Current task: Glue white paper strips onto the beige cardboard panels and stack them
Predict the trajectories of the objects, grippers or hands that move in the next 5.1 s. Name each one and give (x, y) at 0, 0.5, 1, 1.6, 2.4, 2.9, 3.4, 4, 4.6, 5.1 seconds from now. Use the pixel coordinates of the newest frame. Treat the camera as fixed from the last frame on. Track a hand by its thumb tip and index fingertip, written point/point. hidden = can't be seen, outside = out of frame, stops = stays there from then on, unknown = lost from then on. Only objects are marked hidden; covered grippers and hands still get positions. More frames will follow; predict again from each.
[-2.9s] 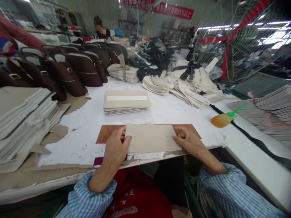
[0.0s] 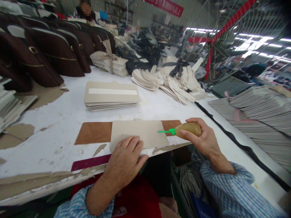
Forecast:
glue bottle with green nozzle: (187, 130) (186, 127) (181, 127) (184, 125) (184, 126) (170, 126) (147, 127) (147, 125) (144, 124) (142, 125)
left hand: (145, 155)/(143, 143) (146, 155)/(143, 144) (146, 155)/(143, 144) (145, 154)/(143, 144) (145, 154)/(144, 144) (148, 156)/(143, 147) stops
right hand: (180, 130)/(186, 124) (178, 127)/(183, 122) (174, 126)/(178, 120) (176, 124)/(180, 119) (176, 125)/(181, 120) (164, 126)/(169, 119) (142, 128)/(146, 121) (142, 126)/(145, 119) (137, 126)/(141, 119) (135, 127)/(138, 118)

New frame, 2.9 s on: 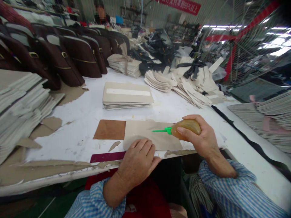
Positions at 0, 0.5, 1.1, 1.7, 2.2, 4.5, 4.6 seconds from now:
glue bottle with green nozzle: (185, 129) (162, 128) (163, 126) (158, 125) (156, 125) (227, 124) (227, 124)
left hand: (159, 157)/(155, 148) (159, 157)/(154, 150) (160, 157)/(154, 150) (160, 158)/(155, 150) (160, 157)/(154, 149) (154, 154)/(154, 148) (154, 154)/(154, 149)
right hand: (178, 128)/(183, 122) (155, 129)/(159, 121) (155, 127)/(158, 119) (151, 126)/(154, 119) (149, 127)/(152, 118) (232, 127)/(238, 128) (227, 128)/(230, 127)

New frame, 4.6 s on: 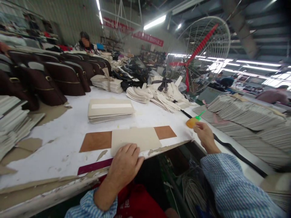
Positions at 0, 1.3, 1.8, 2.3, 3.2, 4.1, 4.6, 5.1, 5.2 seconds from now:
white paper strip: hidden hidden hidden (149, 96) (137, 143) (135, 138) (135, 139) (138, 139) (138, 139)
right hand: (192, 126)/(194, 125) (145, 105)/(146, 104) (143, 107)/(144, 104) (153, 97)/(152, 100) (157, 139)/(159, 140) (154, 135)/(156, 136) stops

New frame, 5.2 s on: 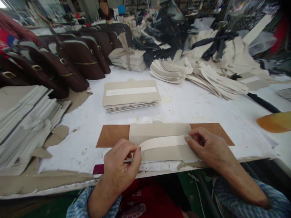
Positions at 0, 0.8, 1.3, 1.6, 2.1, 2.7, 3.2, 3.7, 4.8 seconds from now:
left hand: (136, 149)/(138, 155) (133, 139)/(134, 144) (133, 138)/(134, 143) (133, 138)/(133, 143) (133, 138)/(133, 144) (137, 145)/(141, 140) (151, 159)/(146, 141) (151, 158)/(140, 141) (181, 178)/(171, 139)
right hand: (188, 138)/(190, 138) (188, 138)/(191, 139) (188, 138)/(190, 139) (188, 138)/(190, 139) (187, 137)/(191, 140) (190, 138)/(186, 141) (193, 151)/(181, 139) (192, 150)/(182, 138) unknown

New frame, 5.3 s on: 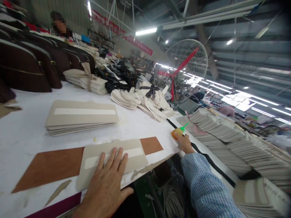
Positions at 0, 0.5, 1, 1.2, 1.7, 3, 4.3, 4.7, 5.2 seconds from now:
glue bottle with green nozzle: (169, 134) (164, 133) (131, 149) (126, 146) (110, 144) (96, 138) (108, 135) (118, 134) (132, 131)
left hand: (126, 187)/(127, 157) (134, 190)/(128, 157) (137, 192)/(128, 158) (137, 191)/(128, 158) (137, 190)/(127, 158) (136, 191)/(128, 158) stops

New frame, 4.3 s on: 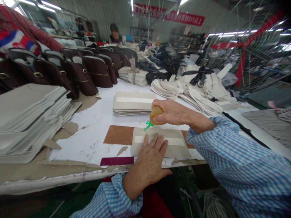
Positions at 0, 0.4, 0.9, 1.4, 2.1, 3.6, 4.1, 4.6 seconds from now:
glue bottle with green nozzle: (157, 115) (165, 115) (177, 116) (192, 118) (210, 123) (240, 119) stops
left hand: (175, 173)/(168, 142) (174, 173)/(167, 142) (173, 172)/(167, 142) (173, 171)/(167, 142) (171, 171)/(166, 142) (162, 169)/(165, 143) unknown
right hand: (155, 120)/(156, 115) (162, 121)/(163, 116) (173, 120)/(173, 115) (187, 121)/(188, 117) (201, 125)/(203, 120) (225, 124)/(227, 125) (191, 102)/(194, 99) (198, 96)/(199, 97)

